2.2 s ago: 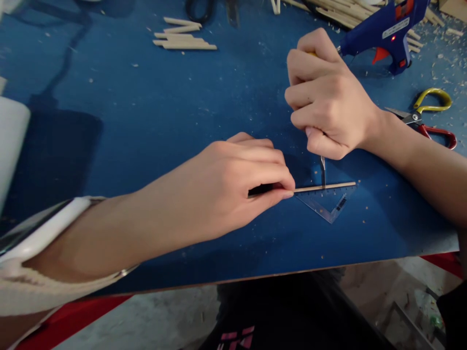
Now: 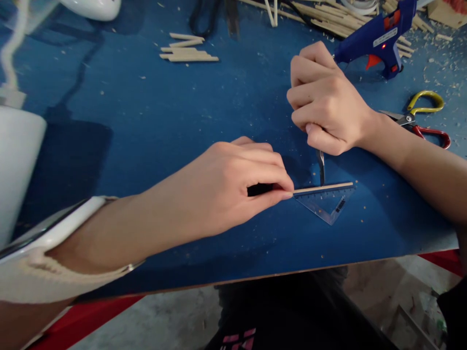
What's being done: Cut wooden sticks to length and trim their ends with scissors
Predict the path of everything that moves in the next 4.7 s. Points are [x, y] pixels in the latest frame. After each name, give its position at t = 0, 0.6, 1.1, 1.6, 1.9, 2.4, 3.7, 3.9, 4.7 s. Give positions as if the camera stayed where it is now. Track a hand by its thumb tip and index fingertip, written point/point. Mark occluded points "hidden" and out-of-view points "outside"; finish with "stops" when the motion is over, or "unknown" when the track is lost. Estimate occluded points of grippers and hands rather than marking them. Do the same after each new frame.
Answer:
long wooden stick: [297, 191] [297, 191] [297, 191] [297, 191] [297, 191] [297, 191] [299, 190] [300, 189] [319, 155]
yellow utility knife: [320, 149] hidden [319, 151] [318, 153] hidden [316, 154] hidden hidden [221, 69]
left hand: [287, 184]/[289, 199] [293, 184]/[297, 203] [290, 182]/[292, 199] [288, 184]/[288, 199] [291, 182]/[295, 201] [292, 185]/[300, 203] [293, 186]/[287, 199] [295, 185]/[290, 196] [300, 154]/[309, 161]
right hand: [299, 121]/[317, 132] [301, 120]/[315, 130] [298, 120]/[316, 130] [298, 122]/[318, 129] [298, 122]/[317, 130] [281, 135]/[316, 130] [311, 103]/[281, 81] [293, 104]/[270, 95] [295, 102]/[294, 96]

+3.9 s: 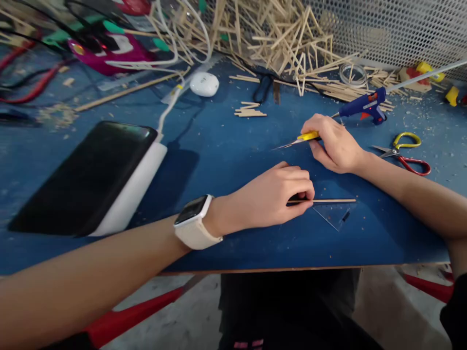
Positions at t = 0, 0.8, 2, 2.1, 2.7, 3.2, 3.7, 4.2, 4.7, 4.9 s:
long wooden stick: [313, 201] [328, 174] [304, 134] [303, 134] [299, 143] [304, 157] [301, 141] [290, 131] [302, 144] [303, 141]
yellow utility knife: [306, 137] [286, 132] [314, 138] stops
scissors with red and yellow handles: [396, 153] [396, 153] [391, 152] [396, 147] [344, 166] [357, 175] [352, 151] [340, 160] [337, 157] [339, 156]
left hand: [309, 198]/[305, 206] [315, 173]/[320, 178] [302, 143]/[310, 144] [303, 141]/[308, 143] [319, 157]/[318, 148] [322, 164]/[325, 157] [299, 138]/[304, 151] [291, 130]/[297, 137] [306, 146]/[310, 149] [306, 145]/[311, 147]
right hand: [311, 142]/[296, 136] [310, 139]/[310, 135] [404, 160]/[396, 164] [403, 159]/[395, 158] [321, 191]/[327, 176] [333, 198]/[317, 172] [336, 164]/[328, 156] [321, 173]/[320, 161] [324, 166]/[319, 163] [329, 165]/[323, 165]

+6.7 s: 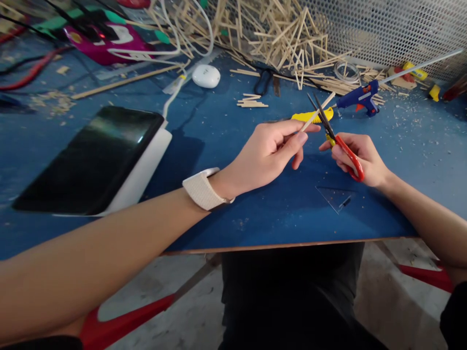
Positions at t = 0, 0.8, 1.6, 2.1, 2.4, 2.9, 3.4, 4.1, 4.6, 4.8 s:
long wooden stick: [301, 131] [303, 133] [306, 130] [306, 131] [304, 130] [298, 137] [307, 141] [303, 134] stops
scissors with red and yellow handles: [334, 137] [328, 146] [329, 148] [328, 148] [328, 147] [327, 146] [329, 155] [328, 150] stops
left hand: [307, 134]/[318, 142] [316, 134]/[314, 146] [318, 134]/[314, 151] [312, 135]/[306, 156] [304, 135]/[308, 147] [322, 137]/[321, 151] [319, 146]/[319, 166] [306, 139]/[295, 157] [317, 135]/[305, 160] [311, 139]/[308, 158]
right hand: [326, 147]/[322, 157] [319, 160]/[327, 166] [319, 159]/[322, 162] [321, 166]/[320, 161] [317, 160]/[326, 163] [318, 160]/[324, 163] [316, 176]/[329, 167] [316, 162]/[334, 165] [316, 163]/[332, 163] [315, 167]/[330, 163]

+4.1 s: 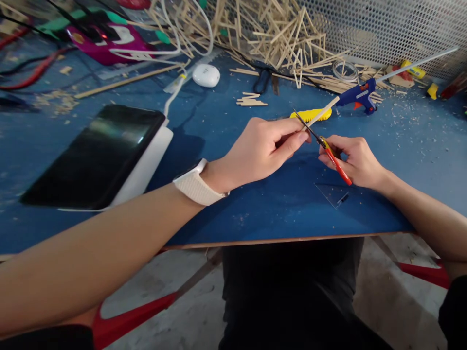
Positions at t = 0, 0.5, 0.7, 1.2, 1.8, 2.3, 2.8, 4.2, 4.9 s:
long wooden stick: [301, 131] [301, 134] [302, 134] [302, 132] [303, 135] [303, 131] [290, 139] [300, 131] [303, 136]
left hand: [304, 136]/[293, 154] [314, 131]/[303, 157] [309, 136]/[306, 155] [306, 137]/[294, 156] [314, 139]/[312, 158] [304, 137]/[299, 152] [316, 133]/[309, 148] [305, 132]/[283, 158] [317, 142]/[314, 157]
right hand: [314, 159]/[332, 163] [314, 160]/[330, 160] [313, 163]/[328, 160] [310, 159]/[331, 162] [311, 164]/[339, 161] [310, 162]/[330, 165] [316, 157]/[327, 168] [311, 157]/[335, 165] [314, 164]/[341, 161]

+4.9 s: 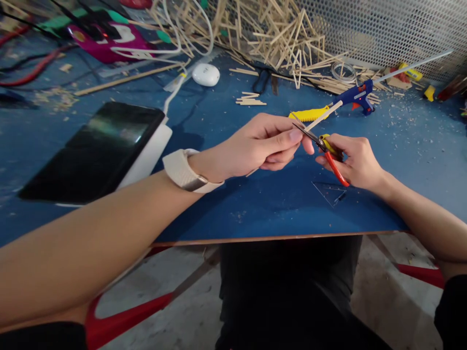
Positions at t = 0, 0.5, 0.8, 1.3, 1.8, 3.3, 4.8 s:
long wooden stick: [301, 134] [302, 133] [301, 128] [302, 132] [300, 123] [294, 125] [303, 136]
left hand: [313, 139]/[311, 155] [312, 139]/[309, 151] [316, 133]/[304, 148] [318, 139]/[308, 157] [302, 128]/[300, 143] [300, 126]/[290, 150] [304, 138]/[301, 153]
right hand: [311, 162]/[338, 160] [309, 160]/[333, 160] [310, 157]/[334, 161] [311, 165]/[335, 162] [311, 155]/[339, 160] [309, 154]/[335, 161] [310, 162]/[324, 161]

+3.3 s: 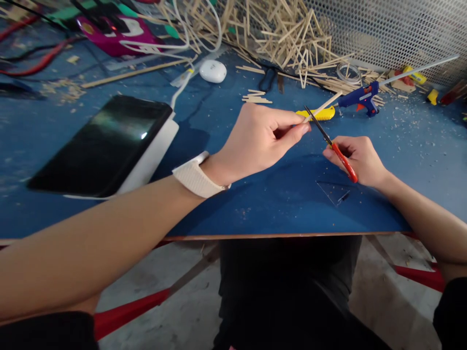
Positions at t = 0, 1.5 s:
long wooden stick: [301, 124] [309, 136]
left hand: [307, 126]/[296, 149] [310, 138]/[306, 152]
right hand: [314, 153]/[339, 162] [315, 161]/[328, 161]

